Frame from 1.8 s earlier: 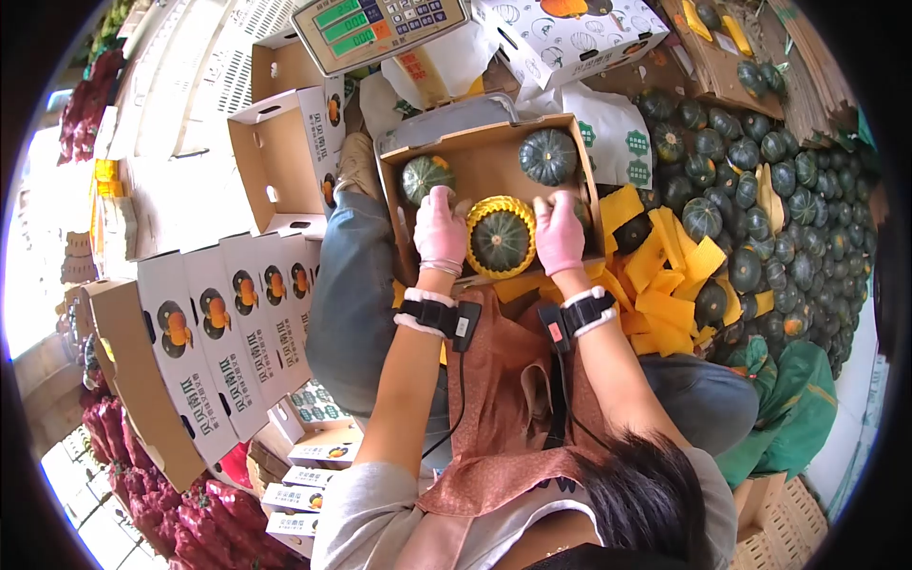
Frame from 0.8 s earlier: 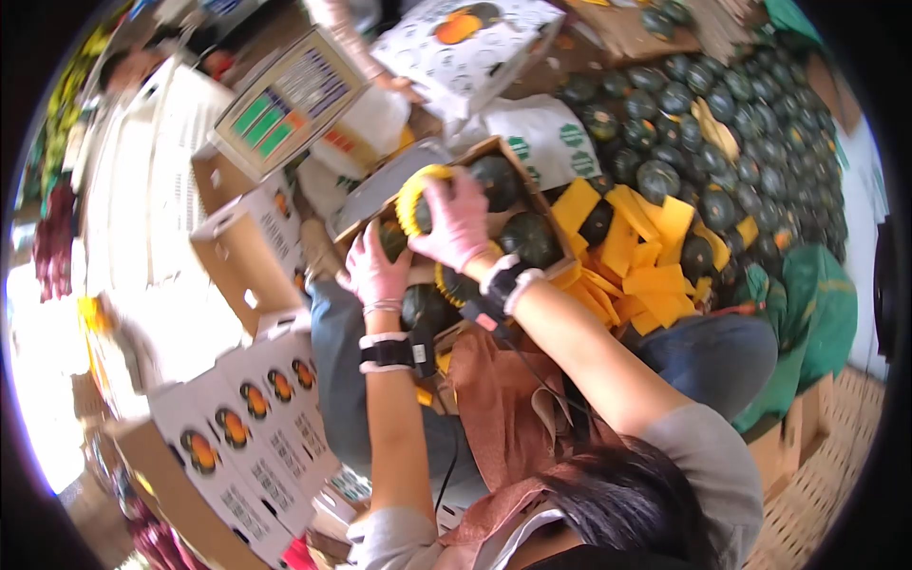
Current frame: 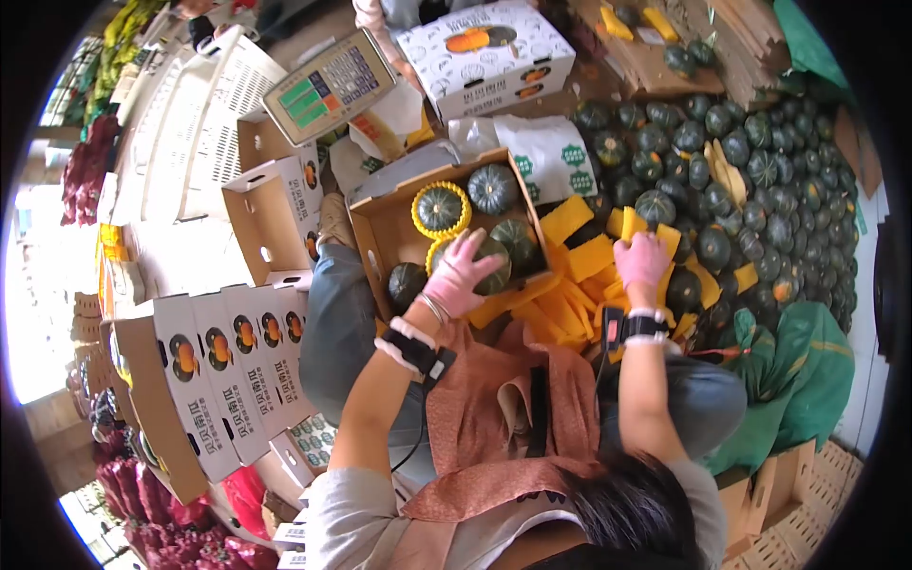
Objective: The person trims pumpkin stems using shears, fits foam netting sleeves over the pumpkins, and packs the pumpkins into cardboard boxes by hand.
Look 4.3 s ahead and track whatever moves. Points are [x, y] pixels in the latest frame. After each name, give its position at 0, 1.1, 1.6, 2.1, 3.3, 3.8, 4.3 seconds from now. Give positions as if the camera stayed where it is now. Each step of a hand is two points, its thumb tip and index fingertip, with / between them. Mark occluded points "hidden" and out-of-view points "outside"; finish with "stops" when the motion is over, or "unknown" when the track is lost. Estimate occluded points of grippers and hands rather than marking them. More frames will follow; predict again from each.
green pumpkin with orange patch: [484, 266] [471, 268] [471, 268] [471, 268] [471, 268] [457, 257] [454, 257]
yellow foam net sleeve: [634, 228] [522, 370] [528, 360] [517, 390] [458, 257] stops
left hand: [481, 295]/[501, 256] [476, 376]/[509, 352] [515, 365]/[515, 354] [489, 402]/[509, 393] [430, 247]/[431, 247] [428, 245]/[417, 237] [451, 289]/[438, 231]
right hand: [624, 241]/[634, 244] [555, 371]/[543, 353] [539, 343]/[531, 318] [546, 366]/[528, 354] [476, 237]/[482, 231] [489, 237]/[496, 230] [487, 268]/[469, 227]

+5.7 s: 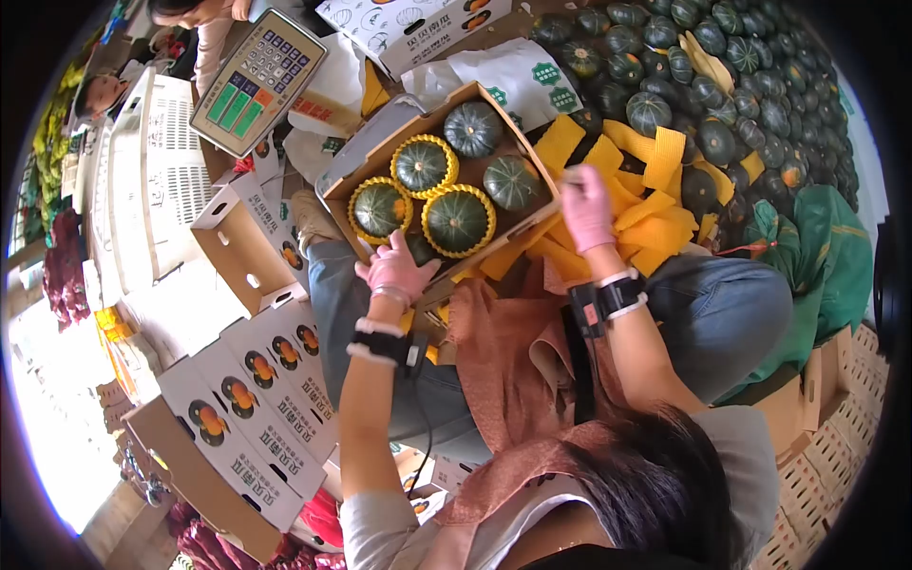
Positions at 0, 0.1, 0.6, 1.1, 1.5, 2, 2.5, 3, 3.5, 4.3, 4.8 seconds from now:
small dark green pumpkin: [418, 252] [418, 251] [509, 221] [492, 225] [492, 225] [492, 225] [492, 225] [492, 225] [473, 218] [448, 218] [419, 257]
yellow foam net sleeve: hidden hidden [618, 226] [562, 316] [566, 333] [590, 332] [578, 361] [487, 222] [474, 216] [445, 210] [422, 263]
left hand: [436, 266]/[393, 235] [441, 263]/[394, 231] [512, 251]/[505, 209] [570, 337]/[561, 313] [532, 350]/[549, 336] [581, 327]/[570, 315] [529, 352]/[570, 348] [460, 212]/[457, 204] [432, 199]/[432, 209] [470, 247]/[419, 200] [418, 295]/[387, 224]
right hand: [563, 187]/[562, 177] [600, 209]/[605, 197] [615, 240]/[625, 234] [566, 356]/[572, 313] [585, 325]/[575, 310] [597, 332]/[582, 307] [649, 320]/[611, 328] [506, 195]/[505, 190] [486, 170]/[490, 170] [475, 220]/[460, 192] [455, 240]/[456, 213]

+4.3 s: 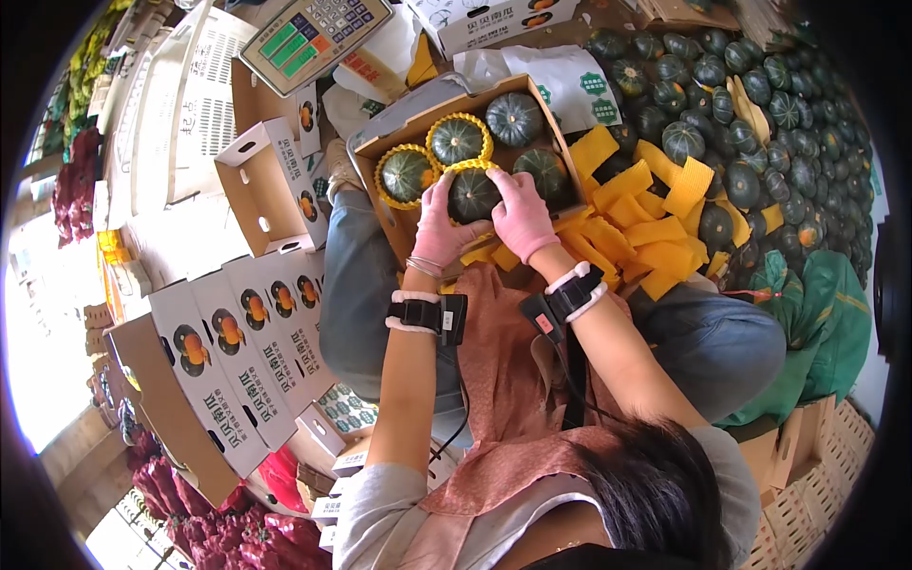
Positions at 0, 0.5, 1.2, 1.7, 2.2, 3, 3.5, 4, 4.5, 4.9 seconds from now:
small dark green pumpkin: [475, 195] [438, 226] [424, 221] [419, 226] stops
dark green pumpkin: [540, 174] [540, 174] [540, 174] [546, 180] [469, 220] [460, 233] stops
yellow foam net sleeve: [473, 187] [440, 233] [426, 218] [418, 228] stops
yellow foam net sleeve: hidden hidden hidden hidden [603, 224] [573, 279] [592, 339] [563, 371] [453, 248] [479, 207]
left hand: [490, 227]/[450, 172] [430, 263]/[414, 188] [414, 240]/[408, 192] [554, 206]/[550, 153] [511, 234]/[499, 209] [566, 300]/[561, 280] [563, 316]/[574, 312] [545, 373]/[560, 365] [425, 229]/[420, 232] [462, 195]/[461, 191]
right hand: [501, 202]/[492, 173] [477, 216]/[483, 192] [427, 245]/[427, 230] [613, 240]/[620, 220] [589, 236]/[610, 215] [585, 294]/[600, 282] [609, 332]/[590, 305] [603, 331]/[585, 320] [480, 222]/[484, 221] [502, 186]/[505, 175]

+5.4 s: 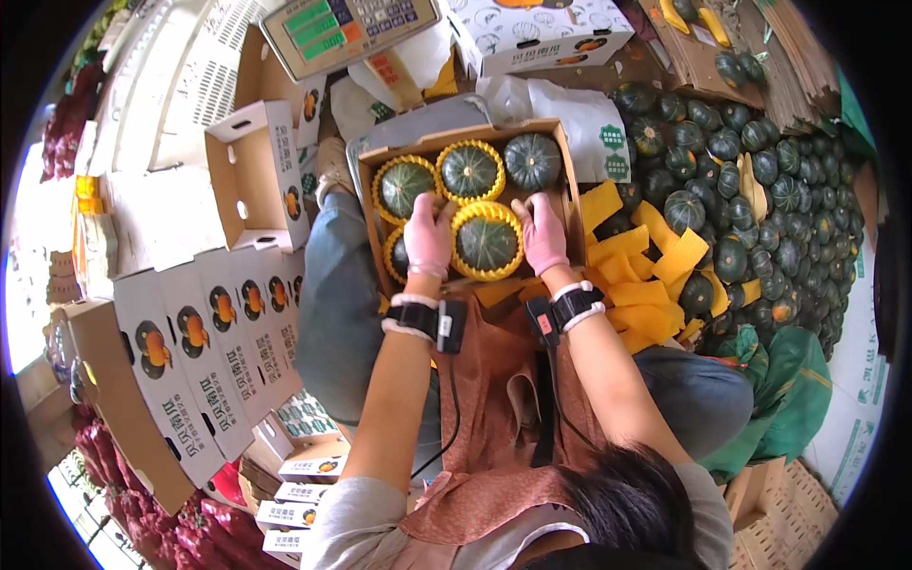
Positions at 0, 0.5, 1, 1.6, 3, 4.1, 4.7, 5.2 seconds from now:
dark green pumpkin: [486, 241] [488, 251] [488, 249] [545, 223] [547, 233] stops
blue-green pumpkin: [532, 161] [532, 161] [532, 161] [532, 161] [524, 217] [519, 247] stops
yellow foam net sleeve: [486, 239] [486, 236] [485, 239] [532, 218] [548, 233] stops
yellow foam net sleeve: hidden hidden hidden hidden [623, 212] [586, 356] [578, 381] [581, 385]
left hand: [449, 203]/[440, 200] [487, 281]/[470, 223] [488, 283]/[463, 219] [518, 258]/[508, 208] [513, 217]/[531, 179] [577, 378]/[573, 352] [559, 378]/[566, 367] [577, 379]/[578, 373]
right hand: [515, 203]/[530, 207] [514, 265]/[506, 226] [519, 258]/[508, 216] [530, 252]/[548, 184] [617, 227]/[631, 220] [583, 364]/[581, 359] [598, 376]/[594, 362] [590, 389]/[581, 346]

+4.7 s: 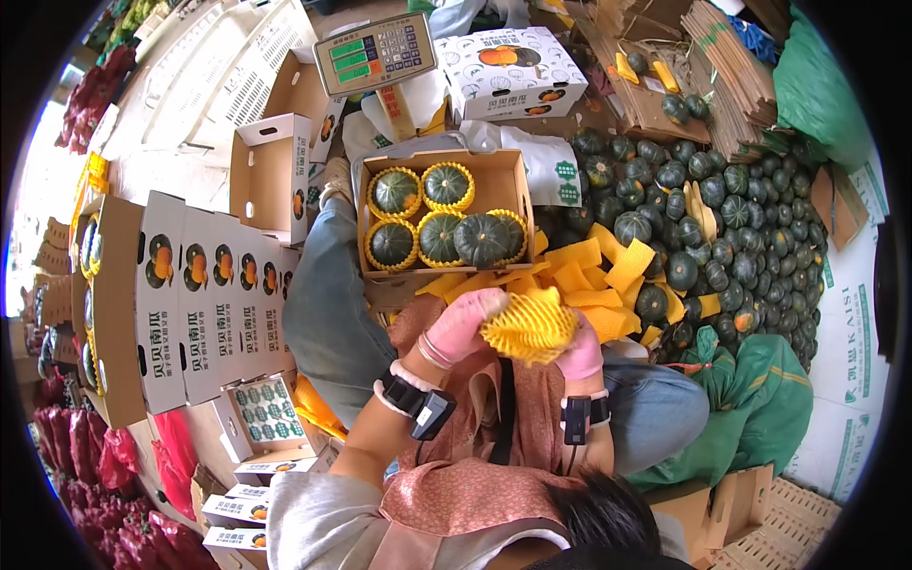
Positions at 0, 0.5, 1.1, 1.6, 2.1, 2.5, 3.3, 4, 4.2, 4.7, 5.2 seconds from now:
blue-green pumpkin: [482, 239] [482, 239] [482, 239] [482, 239] [454, 244] [449, 239] [464, 216] [498, 184] [493, 187] [495, 185] [503, 173]
green pumpkin in yellow netting: [440, 238] [440, 238] [440, 238] [440, 238] [440, 238] [440, 238] [440, 238] [440, 238] [440, 238] [440, 238] [459, 227]
yellow foam net sleeve: [529, 326] [530, 319] [490, 279] [442, 229] [453, 241] [450, 229] [462, 210] [495, 182] [490, 186] [495, 186] [502, 176]
left hand: [510, 313]/[516, 306] [525, 312]/[524, 301] [472, 269]/[470, 271] [419, 215]/[420, 215] [424, 217]/[423, 222] [444, 239]/[441, 212] [438, 212]/[431, 195] [466, 203]/[459, 170] [467, 203]/[460, 169] [373, 225]/[357, 233] [383, 251]/[383, 234]
right hand: [548, 329]/[543, 316] [537, 318]/[528, 289] [533, 261]/[523, 259] [465, 216]/[471, 209] [479, 207]/[489, 214] [473, 241]/[468, 218] [443, 229]/[498, 184] [486, 206]/[489, 159] [481, 209]/[481, 161] [500, 270]/[506, 270] [502, 243]/[501, 240]

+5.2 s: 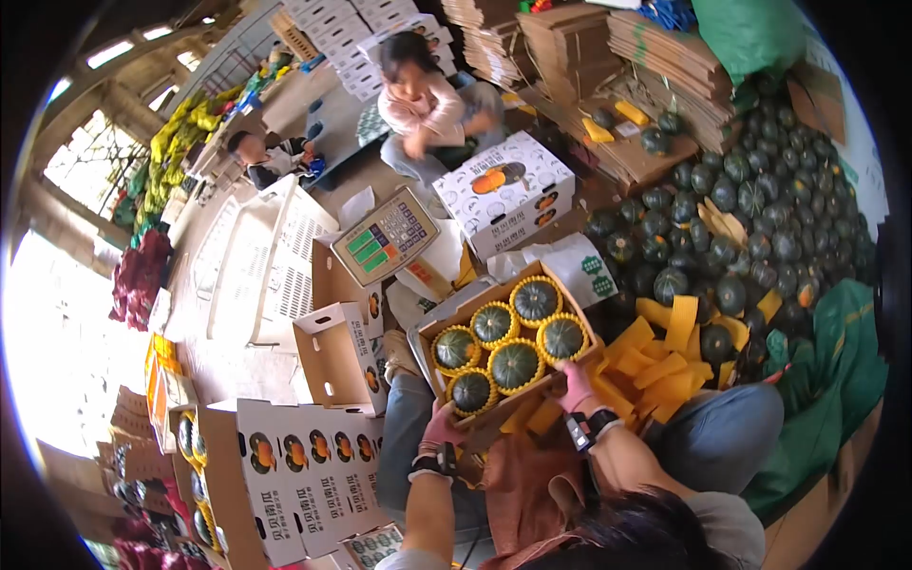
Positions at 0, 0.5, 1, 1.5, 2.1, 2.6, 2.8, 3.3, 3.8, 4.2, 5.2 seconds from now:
green striped pumpkin: [493, 323] [513, 227] [499, 180] [482, 156] stops
green pumpkin with orange patch: [455, 349] [474, 255] [465, 203] [453, 177] stops
small dark green pumpkin: [470, 390] [497, 296] [485, 230] [475, 199] stops
dark green pumpkin: [563, 338] [588, 236] [565, 180] [540, 155] stops
blue-green pumpkin: [536, 299] [554, 202] [536, 160] [515, 138] stops
green pumpkin in yellow netting: [514, 365] [541, 265] [525, 204] [507, 176] stops
yellow foam net sleeve: [493, 325] [513, 229] [500, 182] [483, 158] stops
yellow foam net sleeve: [456, 351] [474, 257] [466, 205] [455, 180] stops
yellow foam net sleeve: [472, 392] [497, 297] [486, 232] [476, 201] stops
yellow foam net sleeve: [563, 339] [587, 237] [564, 181] [542, 157] stops
yellow foam net sleeve: [536, 302] [554, 204] [535, 162] [516, 140] stops
open cardboard box: [507, 346] [531, 251] [518, 202] [503, 175] stops
open brown cardboard box: hidden hidden hidden [771, 550] [771, 550] [769, 542] hidden [737, 293] [508, 348] [577, 301] [577, 301]
metal pruning shears: hidden hidden hidden hidden hidden hidden hidden hidden [726, 393] [729, 406] [702, 331]
round dark green pumpkin: hidden hidden hidden [669, 285] [669, 285] [669, 285] [669, 285] [669, 285] [669, 285] [669, 285] [545, 268]
left hand: [456, 406]/[453, 391] [482, 320]/[474, 293] [465, 245]/[470, 239] [531, 313]/[530, 296] [581, 459]/[584, 432] [586, 474]/[589, 445] [615, 455]/[628, 412] [681, 377]/[673, 353] [514, 398]/[502, 392] [668, 280]/[656, 261] [537, 250]/[543, 245]
right hand: [556, 365]/[555, 361] [591, 261]/[584, 260] [572, 184]/[564, 199] [656, 283]/[642, 266] unknown

